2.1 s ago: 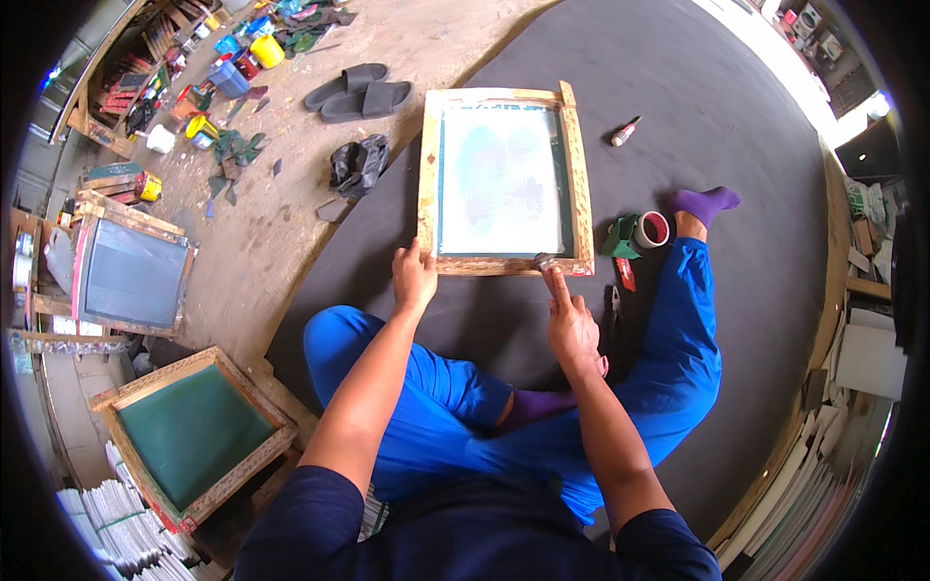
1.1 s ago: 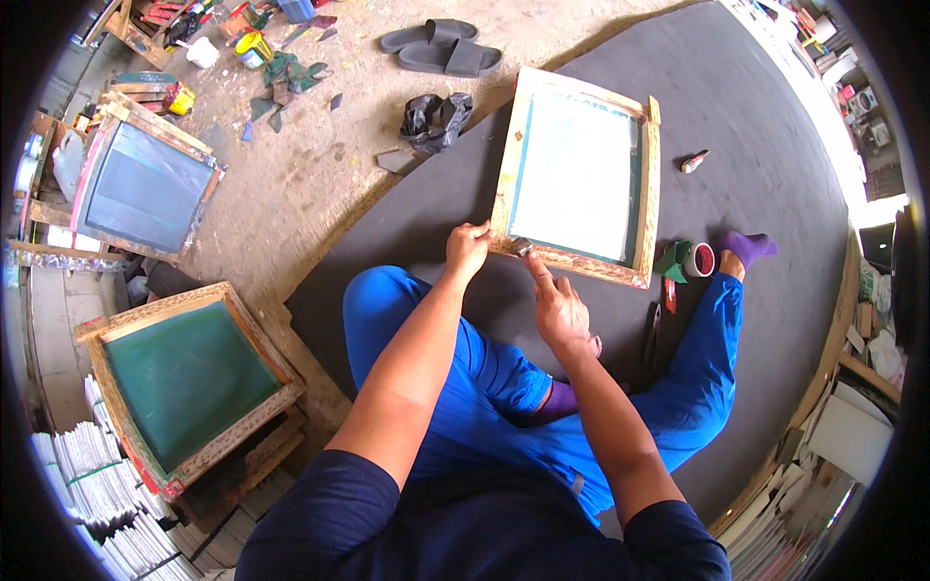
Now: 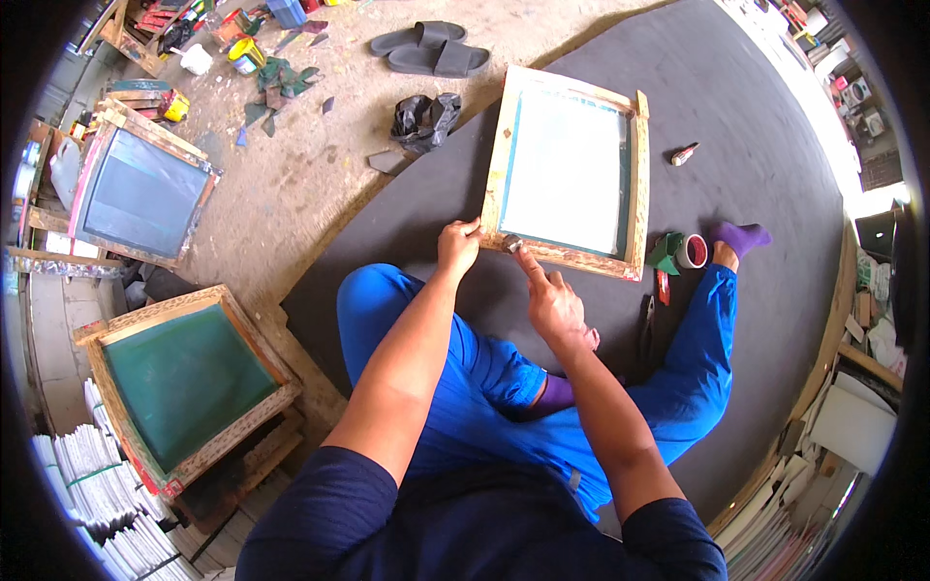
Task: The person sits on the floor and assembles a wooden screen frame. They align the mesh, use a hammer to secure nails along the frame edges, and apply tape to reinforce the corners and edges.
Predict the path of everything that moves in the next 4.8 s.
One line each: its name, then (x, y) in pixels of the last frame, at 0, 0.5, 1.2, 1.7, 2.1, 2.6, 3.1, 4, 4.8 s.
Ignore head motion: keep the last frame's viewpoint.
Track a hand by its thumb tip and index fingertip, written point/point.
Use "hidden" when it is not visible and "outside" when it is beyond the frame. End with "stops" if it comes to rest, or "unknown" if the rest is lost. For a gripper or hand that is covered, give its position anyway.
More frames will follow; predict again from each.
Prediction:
hammer with reddish wooden handle: (549, 286) (545, 275) (561, 280) (564, 295) (572, 283) (571, 295) (580, 294) (582, 294) (597, 302)
left hand: (482, 228)/(477, 219) (481, 228)/(476, 220) (479, 227)/(475, 219) (479, 227)/(475, 218) (478, 227)/(474, 217) (476, 227)/(472, 216) (473, 227)/(471, 217) (473, 227)/(466, 213) (522, 251)/(520, 240)
right hand: (534, 286)/(523, 251) (534, 277)/(521, 238) (549, 284)/(540, 245) (551, 292)/(544, 255) (557, 281)/(555, 244) (558, 292)/(553, 256) (564, 292)/(565, 253) (568, 292)/(566, 256) (581, 297)/(582, 260)

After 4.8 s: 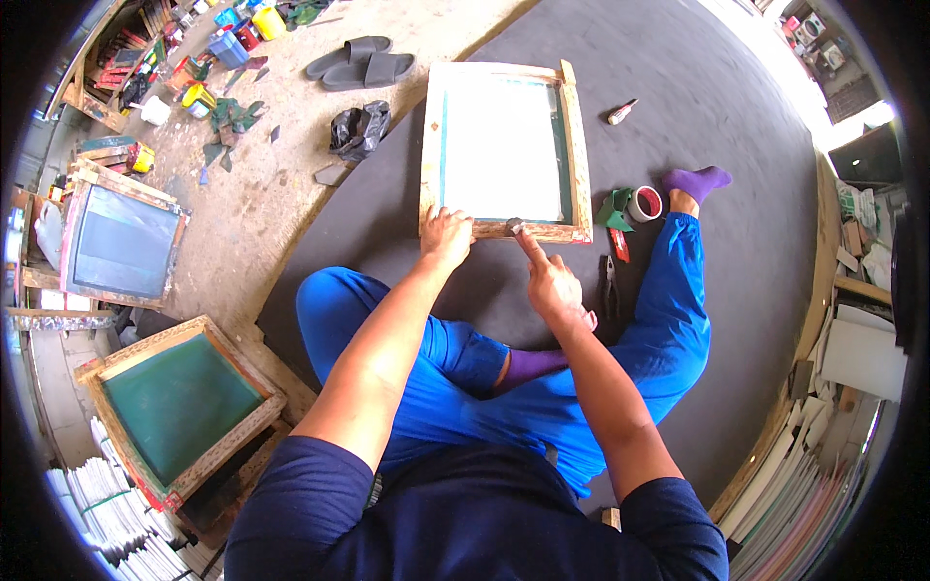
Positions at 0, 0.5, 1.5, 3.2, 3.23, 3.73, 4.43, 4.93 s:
hammer with reddish wooden handle: (549, 270) (549, 264) (557, 275) (569, 275) (569, 276) (578, 267) (583, 263) (586, 267)
right hand: (533, 268)/(526, 232) (534, 263)/(527, 226) (543, 270)/(539, 234) (556, 272)/(553, 237) (556, 274)/(553, 238) (564, 264)/(564, 228) (569, 260)/(572, 223) (571, 260)/(575, 224)

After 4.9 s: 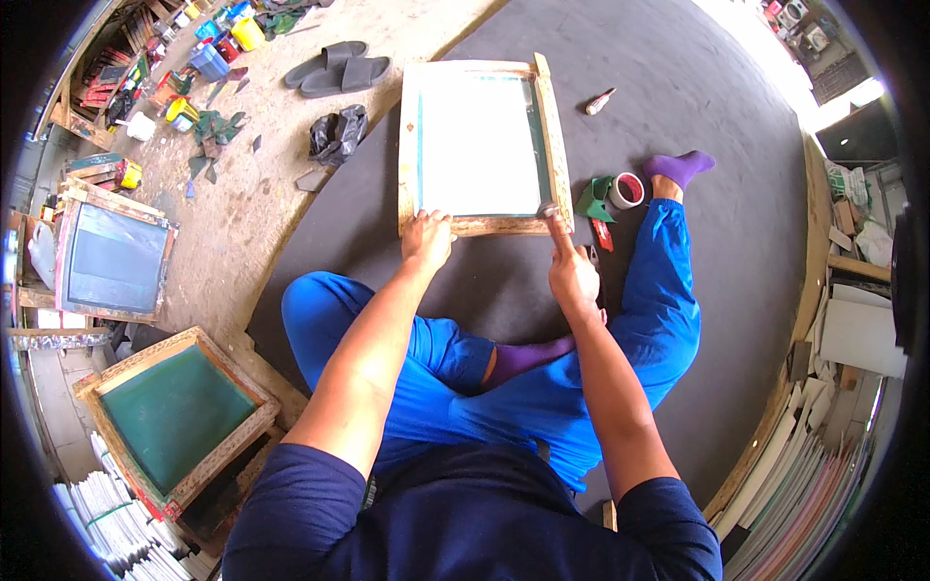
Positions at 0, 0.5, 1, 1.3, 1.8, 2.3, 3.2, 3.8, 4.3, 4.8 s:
hammer with reddish wooden handle: (571, 259) (570, 270) (577, 261) (583, 260) (586, 264) (584, 263) (588, 266) (582, 272) (588, 265) (590, 263)
right hand: (555, 253)/(557, 216) (553, 264)/(552, 229) (563, 256)/(564, 219) (570, 258)/(573, 221) (570, 261)/(577, 225) (572, 257)/(578, 220) (573, 263)/(579, 227) (567, 266)/(575, 229) (573, 260)/(578, 225) (577, 258)/(583, 223)

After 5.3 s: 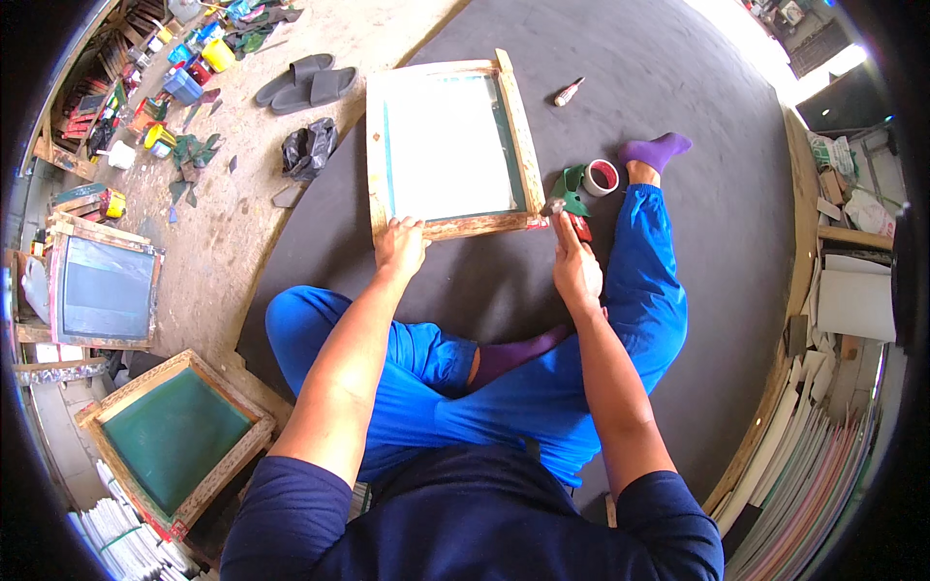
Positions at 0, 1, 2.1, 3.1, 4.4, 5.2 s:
hammer with reddish wooden handle: (575, 256) (566, 236) (565, 227) (559, 199) (591, 200) (583, 205)
left hand: (425, 244)/(420, 227) (425, 244)/(419, 226) (426, 247)/(420, 229) (425, 248)/(420, 229) (417, 249)/(412, 229) (435, 278)/(412, 229)
right hand: (560, 250)/(562, 211) (552, 230)/(554, 200) (551, 219)/(553, 187) (544, 190)/(544, 157) (580, 196)/(590, 168) (452, 266)/(474, 229)

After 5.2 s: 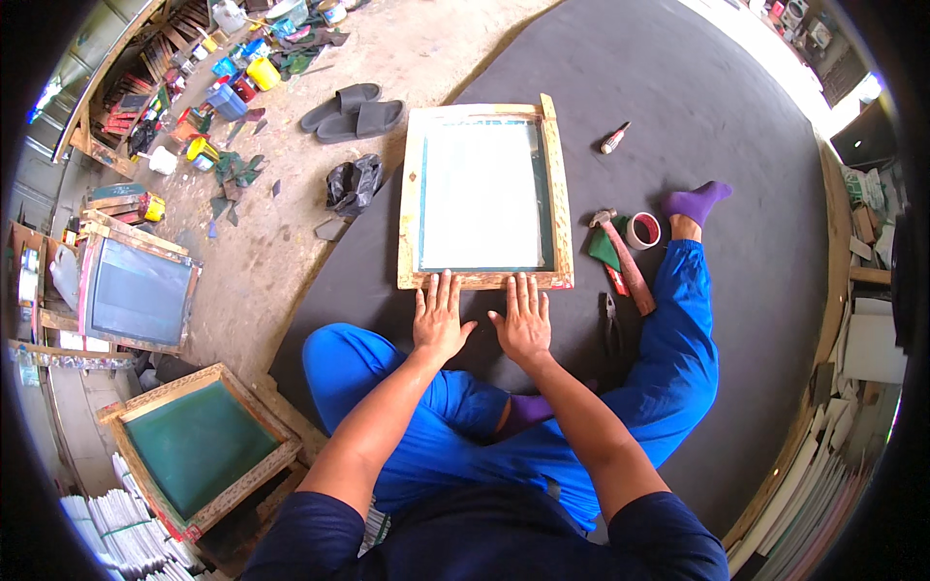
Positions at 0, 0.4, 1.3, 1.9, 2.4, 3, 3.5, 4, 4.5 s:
hammer with reddish wooden handle: (625, 261) (625, 261) (621, 254) (568, 297) (545, 319) (546, 320) (552, 314) (626, 255) (629, 255)
left hand: (473, 324)/(454, 275) (465, 319)/(438, 275) (503, 325)/(508, 286) (499, 319)/(495, 281) (494, 320)/(490, 282) (493, 319)/(490, 280) (492, 322)/(484, 277) (515, 330)/(514, 285) (483, 302)/(474, 270)
right hand: (491, 314)/(515, 278) (493, 311)/(513, 277) (612, 261)/(627, 254) (563, 305)/(573, 284) (538, 325)/(529, 289) (536, 324)/(527, 289) (543, 315)/(532, 279) (616, 252)/(616, 221) (632, 249)/(638, 233)

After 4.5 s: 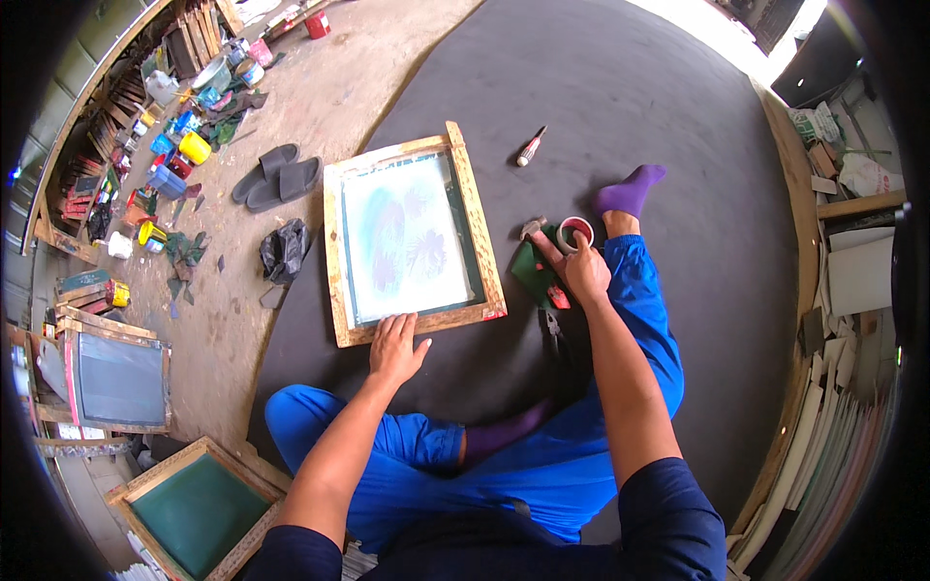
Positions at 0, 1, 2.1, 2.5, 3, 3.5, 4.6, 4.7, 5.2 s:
roll of clear tape with red core: (575, 235) (458, 312) (387, 315) (397, 313) (431, 350) (453, 387) (485, 351) (496, 350) (540, 335)
left hand: (428, 342)/(413, 313) (409, 266)/(455, 249) (376, 291)/(364, 250) (383, 289)/(375, 252) (412, 298)/(429, 301) (448, 364)/(444, 337) (392, 320)/(395, 320) (378, 320)/(381, 321) (339, 329)/(345, 334)
right hand: (572, 257)/(576, 238) (493, 329)/(488, 309) (431, 329)/(443, 302) (436, 324)/(447, 311) (455, 355)/(464, 351) (459, 353)/(468, 345) (492, 349)/(479, 320) (507, 346)/(497, 322) (536, 342)/(546, 313)

